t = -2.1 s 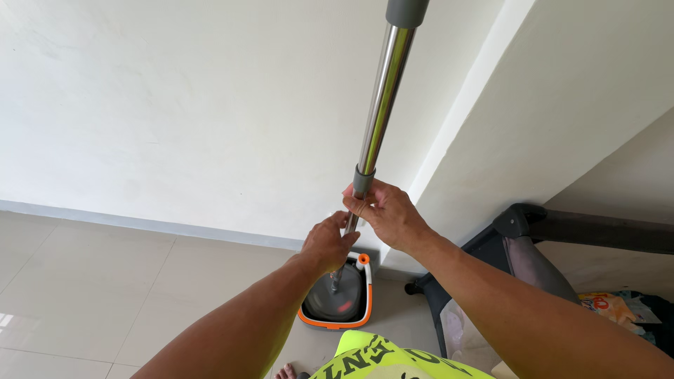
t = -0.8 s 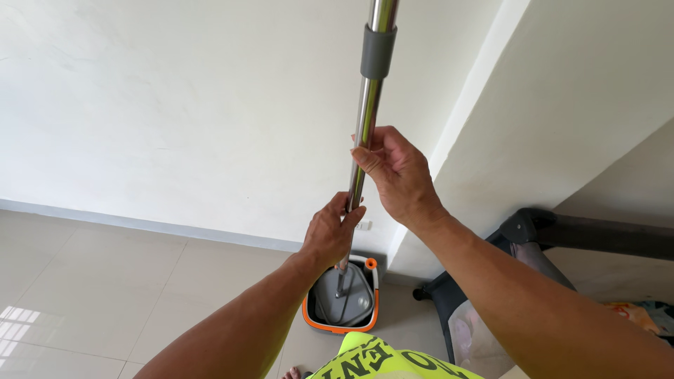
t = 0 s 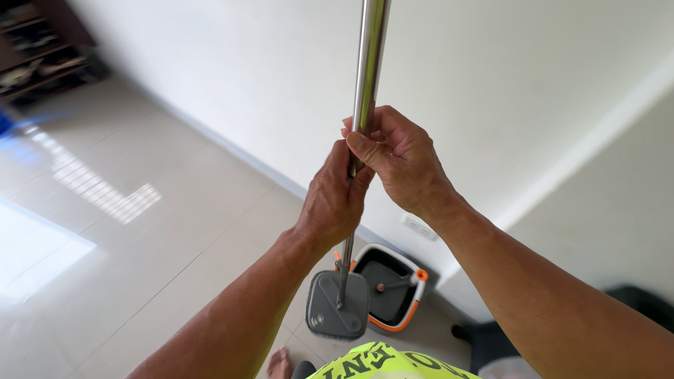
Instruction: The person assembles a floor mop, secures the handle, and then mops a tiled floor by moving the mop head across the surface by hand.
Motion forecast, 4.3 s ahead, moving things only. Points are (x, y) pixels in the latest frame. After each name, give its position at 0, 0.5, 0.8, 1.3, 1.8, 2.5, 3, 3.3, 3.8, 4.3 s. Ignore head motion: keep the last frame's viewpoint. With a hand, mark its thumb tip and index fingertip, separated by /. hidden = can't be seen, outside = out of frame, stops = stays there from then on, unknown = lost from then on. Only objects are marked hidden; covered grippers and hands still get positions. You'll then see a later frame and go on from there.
spin mop with steel handle and gray square head: (353, 184) (368, 222) (356, 235) (196, 356) outside hidden hidden hidden hidden hidden
left hand: (370, 163)/(362, 157) (369, 227)/(356, 219) (358, 225)/(339, 224) (213, 287)/(201, 293) outside unknown
right hand: (351, 135)/(348, 133) (353, 121)/(334, 114) (354, 118)/(312, 118) (45, 256)/outside unknown

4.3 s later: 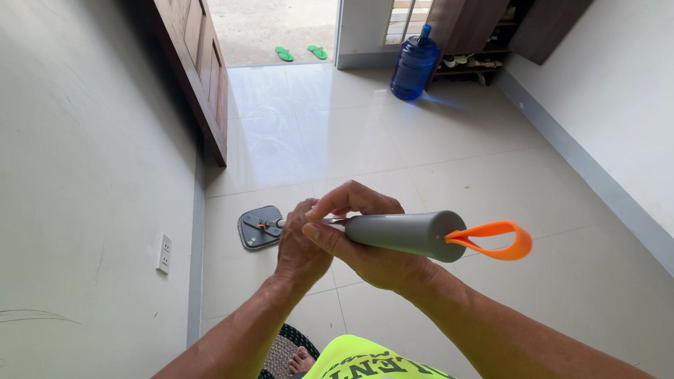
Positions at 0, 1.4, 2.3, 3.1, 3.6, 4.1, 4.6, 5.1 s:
spin mop with steel handle and gray square head: (305, 222) (294, 268) outside (277, 170) (302, 131) (318, 163) (361, 252) (348, 188)
left hand: (336, 222)/(332, 216) (333, 325)/(340, 308) outside/(382, 370) (318, 207)/(323, 195) (311, 175)/(303, 149) (332, 193)/(334, 199) (404, 289)/(409, 302) (361, 212)/(374, 231)
right hand: (309, 230)/(323, 218) (290, 351)/(282, 309) outside (282, 202)/(267, 196) (305, 163)/(305, 151) (339, 212)/(335, 195) (435, 368)/(442, 343) (375, 254)/(378, 245)

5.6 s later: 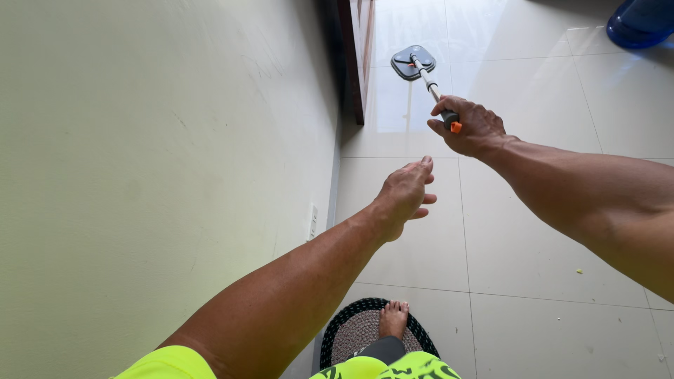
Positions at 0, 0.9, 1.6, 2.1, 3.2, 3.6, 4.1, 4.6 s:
spin mop with steel handle and gray square head: (430, 82) (385, 249) (478, 120) (469, 72) (496, 236) (485, 99) (500, 69) (548, 215)
left hand: (426, 160)/(425, 167) (442, 316)/(406, 284) (483, 149)/(494, 158) (440, 163)/(444, 175) (530, 267)/(537, 296) (488, 127)/(499, 138) (501, 135)/(495, 141) (568, 237)/(569, 259)
right hand: (431, 127)/(437, 121) outside (485, 174)/(490, 165) (482, 103)/(488, 98) outside/(565, 371) (502, 150)/(505, 134) (510, 106)/(513, 100) (620, 355)/(628, 333)

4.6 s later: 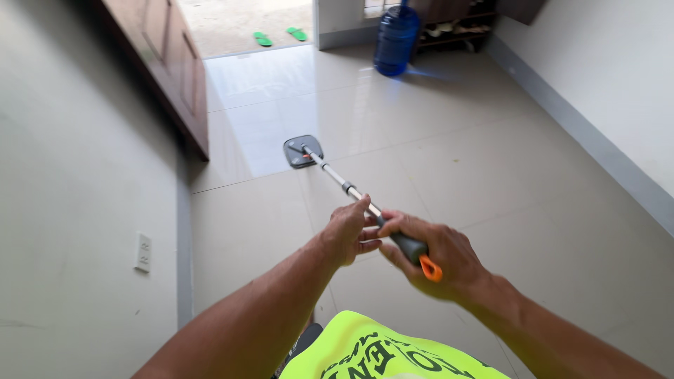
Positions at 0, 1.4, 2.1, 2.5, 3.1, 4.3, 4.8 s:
spin mop with steel handle and gray square head: (340, 180) (366, 87) (445, 199) (410, 157) (354, 59) (357, 79) (318, 27)
left hand: (366, 196)/(377, 213) (364, 161)/(372, 169) (481, 230)/(480, 240) (427, 183)/(432, 193) (362, 124)/(364, 134) (377, 101)/(387, 110) (322, 80)/(326, 90)
right hand: (384, 254)/(386, 238) (380, 100)/(381, 97) (532, 291)/(527, 272) (458, 221)/(457, 209) (361, 72)/(365, 72) (398, 114)/(394, 106) (331, 43)/(332, 42)

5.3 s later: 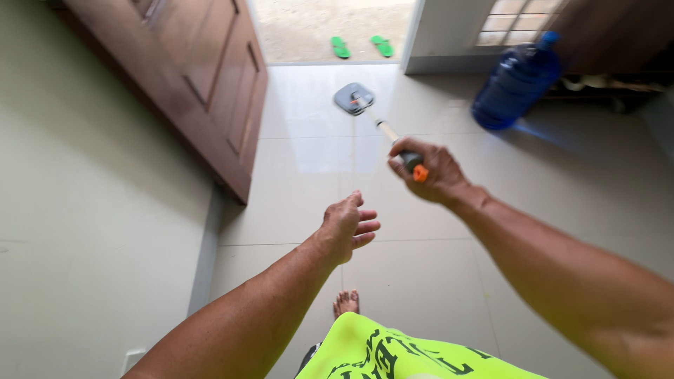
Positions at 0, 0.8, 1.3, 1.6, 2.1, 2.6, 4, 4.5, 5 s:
spin mop with steel handle and gray square head: (379, 123) (333, 198) (303, 110) (304, 84) (294, 161) (282, 246) (244, 133) (213, 245) (201, 201)
left hand: (355, 194)/(362, 203) (366, 231)/(372, 236) (292, 161)/(304, 162) (277, 165)/(291, 170) (312, 185)/(321, 197) (330, 272)/(334, 280) (253, 212)/(268, 217) (269, 260)/(276, 270) (246, 226)/(257, 233)
right hand: (391, 165)/(395, 157) (373, 327)/(381, 322) (315, 160)/(315, 152) (310, 122)/(314, 118) (290, 242)/(297, 234) outside (270, 169)/(278, 165) outside (191, 309)/(186, 296)

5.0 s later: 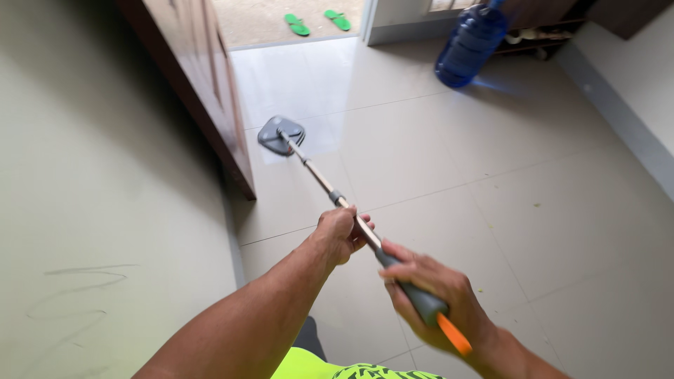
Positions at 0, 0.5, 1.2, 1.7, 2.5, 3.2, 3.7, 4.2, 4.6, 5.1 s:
spin mop with steel handle and gray square head: (324, 184) (281, 84) (304, 141) (289, 201) (281, 96) (303, 119) (393, 239) (353, 151) (338, 76) (365, 45)
left hand: (351, 207)/(360, 212) (293, 188)/(299, 190) (317, 181)/(323, 189) (317, 220)/(324, 226) (298, 173)/(305, 178) (326, 184)/(331, 193) (444, 276)/(455, 294) (381, 177)/(394, 195) (346, 170)/(349, 174) (354, 170)/(358, 177)
right hand: (390, 284)/(387, 271) (299, 114)/(302, 108) (349, 212)/(352, 200) (364, 333)/(372, 324) (298, 137)/(298, 132) (338, 173)/(343, 165) outside/(505, 378) (396, 235)/(401, 226) (352, 98)/(351, 95) (379, 69)/(382, 64)

